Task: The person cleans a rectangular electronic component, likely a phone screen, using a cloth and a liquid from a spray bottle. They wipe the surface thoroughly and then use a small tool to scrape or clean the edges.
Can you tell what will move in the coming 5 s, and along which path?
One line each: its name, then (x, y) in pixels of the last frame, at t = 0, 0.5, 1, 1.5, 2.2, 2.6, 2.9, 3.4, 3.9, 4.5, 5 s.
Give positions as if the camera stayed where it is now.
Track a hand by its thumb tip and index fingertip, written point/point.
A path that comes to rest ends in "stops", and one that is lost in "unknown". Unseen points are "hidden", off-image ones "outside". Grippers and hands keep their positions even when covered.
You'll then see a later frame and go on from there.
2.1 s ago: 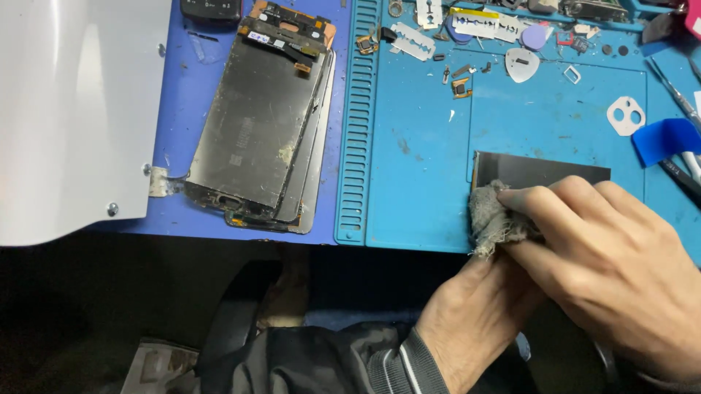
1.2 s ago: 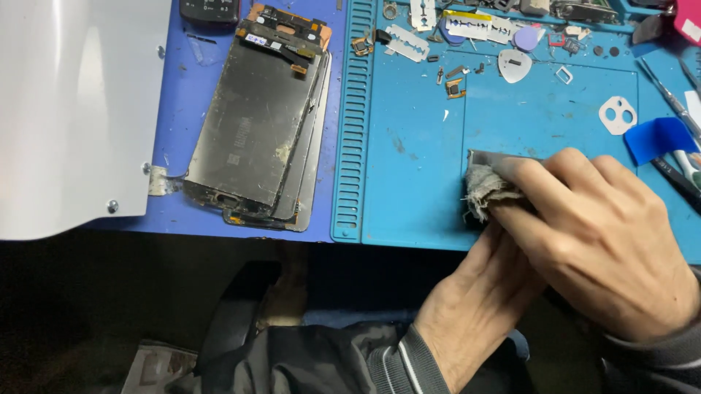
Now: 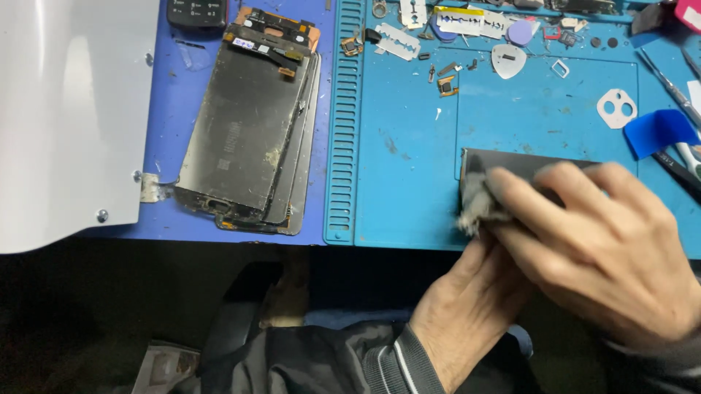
grey cleaning cloth: (480, 202) (485, 215) (504, 206) (519, 214) (491, 203) (526, 218) (527, 215) (517, 207) (496, 195) (513, 202) (527, 221)
left hand: (511, 288)/(538, 246) (532, 282)/(562, 232) (522, 299)/(546, 256) (527, 299)/(542, 261) (527, 308)/(558, 258) (528, 312)/(561, 260) (533, 313)/(567, 263) (526, 313)/(558, 263) (527, 306)/(558, 257) (529, 312)/(563, 262) (531, 310)/(565, 260)
right hand: (506, 212)/(501, 219) (512, 228)/(504, 225) (531, 216)/(529, 224) (541, 232)/(537, 224) (528, 222)/(532, 219) (549, 244)/(533, 216) (548, 246)/(537, 217) (540, 230)/(538, 226) (522, 213)/(518, 205) (542, 212)/(533, 212) (549, 231)/(537, 221)

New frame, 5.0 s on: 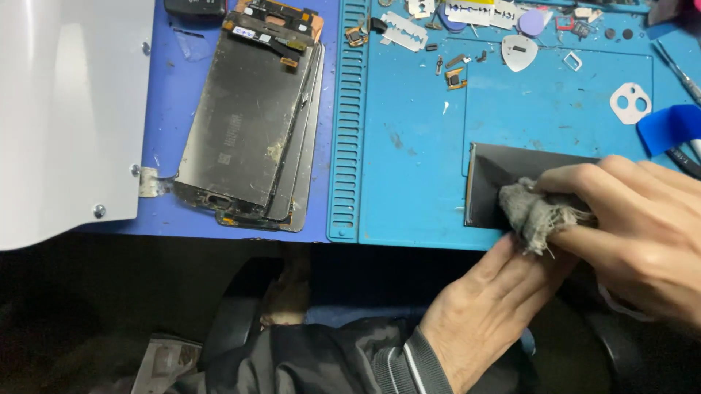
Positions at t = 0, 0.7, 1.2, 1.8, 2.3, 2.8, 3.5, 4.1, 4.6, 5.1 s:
grey cleaning cloth: (532, 216) (500, 231) (497, 235) outside (490, 356) (320, 324) (199, 175) (136, 285) (240, 293) (215, 336)
clear spray bottle: hidden hidden hidden outside outside outside (545, 55) (398, 356) outside outside
left hand: (538, 308)/(572, 257) (531, 287)/(564, 247) (533, 290)/(563, 254) outside/(655, 236) outside (248, 260)/(280, 199) (137, 171)/(156, 258) outside/(41, 70) (73, 252)/(174, 92) (44, 296)/(154, 110)
right hand: (555, 225)/(543, 216) (534, 247)/(528, 244) (535, 246)/(528, 250) outside (524, 347)/(557, 337) outside unknown

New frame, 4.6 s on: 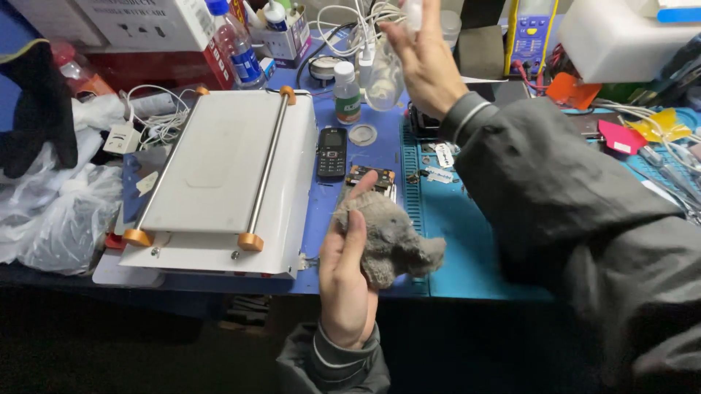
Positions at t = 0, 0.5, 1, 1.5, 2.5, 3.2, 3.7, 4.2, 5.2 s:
grey cleaning cloth: (389, 239) (390, 237) (440, 255) (506, 276) (624, 315) (598, 268) (537, 279) (548, 278) (526, 283)
clear spray bottle: (390, 60) (391, 71) (400, 78) (400, 78) (400, 78) hidden hidden hidden hidden
left hand: (355, 209)/(371, 176) (365, 206)/(377, 175) (440, 225)/(455, 213) (503, 240)/(496, 243) (597, 316)/(586, 311) (526, 284)/(505, 262) (504, 274)/(504, 269) (501, 274)/(502, 272) (490, 257)/(503, 236)
right hand: (390, 23)/outside (383, 38)/(382, 24) (435, 250)/(410, 232) (511, 271)/(512, 285) (611, 327)/(595, 315) (622, 289)/(605, 270) (560, 289)/(553, 281) (579, 293)/(559, 281) (545, 298)/(530, 288)

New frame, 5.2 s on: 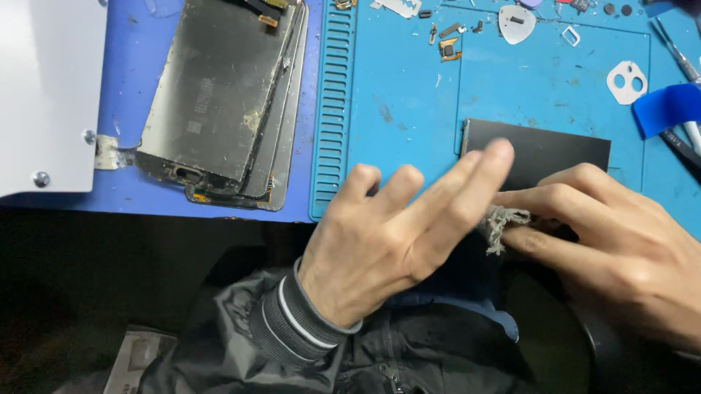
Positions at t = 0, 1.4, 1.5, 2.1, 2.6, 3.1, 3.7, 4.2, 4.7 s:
grey cleaning cloth: (499, 224) (472, 225) (493, 223) (488, 219) (489, 222) (496, 224) (564, 189) (565, 184) (557, 185)
left hand: (458, 184)/(499, 153) (435, 190)/(461, 162) (435, 186)/(458, 160) (443, 192)/(466, 163) (443, 190)/(471, 162) (444, 189)/(475, 163) (479, 203)/(472, 206) (506, 196)/(493, 211) (515, 206)/(485, 216)
right hand: (522, 261)/(501, 231) (517, 266)/(480, 225) (538, 250)/(490, 219) (519, 262)/(487, 222) (525, 264)/(501, 225) (527, 259)/(499, 229) (586, 202)/(557, 202) (590, 199)/(567, 199) (587, 200)/(558, 200)

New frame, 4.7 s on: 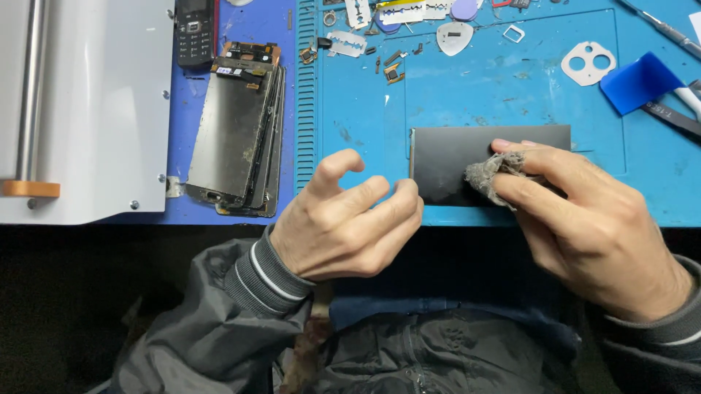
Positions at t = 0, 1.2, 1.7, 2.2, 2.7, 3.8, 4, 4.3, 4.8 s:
grey cleaning cloth: (491, 175) (491, 180) (495, 183) (507, 194) (410, 213) (426, 199) (419, 197) (423, 191) (423, 187)
left hand: (416, 197)/(405, 210) (392, 228)/(382, 211) (410, 226)/(399, 227) (423, 232)/(395, 163) (339, 191)/(365, 153) (385, 210)/(352, 145) (401, 213)/(362, 148) (412, 213)/(362, 150) (411, 216)/(357, 145)
right hand: (524, 186)/(494, 189) (520, 190)/(499, 195) (516, 192)/(501, 201) (509, 199)/(503, 209) (418, 223)/(417, 218) (444, 192)/(417, 201) (436, 200)/(416, 208) (451, 199)/(416, 202) (446, 195)/(415, 200)

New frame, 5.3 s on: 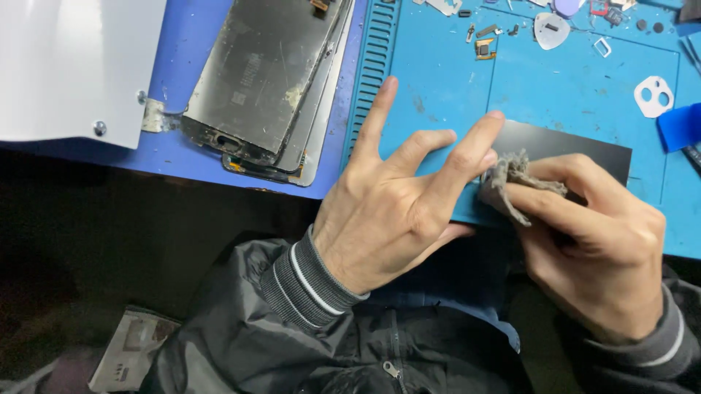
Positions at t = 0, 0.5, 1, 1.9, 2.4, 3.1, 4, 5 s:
grey cleaning cloth: (507, 183) (525, 185) (522, 174) (512, 183) (511, 177) (507, 172) (512, 178) (511, 204)
left hand: (484, 224)/(493, 129) (481, 225)/(493, 127) (473, 228)/(515, 132) (464, 225)/(507, 129) (482, 229)/(501, 106) (470, 221)/(496, 134) (476, 225)/(498, 139) (475, 221)/(483, 143)
right hand: (521, 193)/(499, 195) (536, 195)/(516, 193) (534, 197)/(513, 178) (526, 206)/(502, 201) (528, 194)/(499, 191) (526, 192)/(500, 187) (523, 199)/(502, 193) (526, 203)/(510, 210)

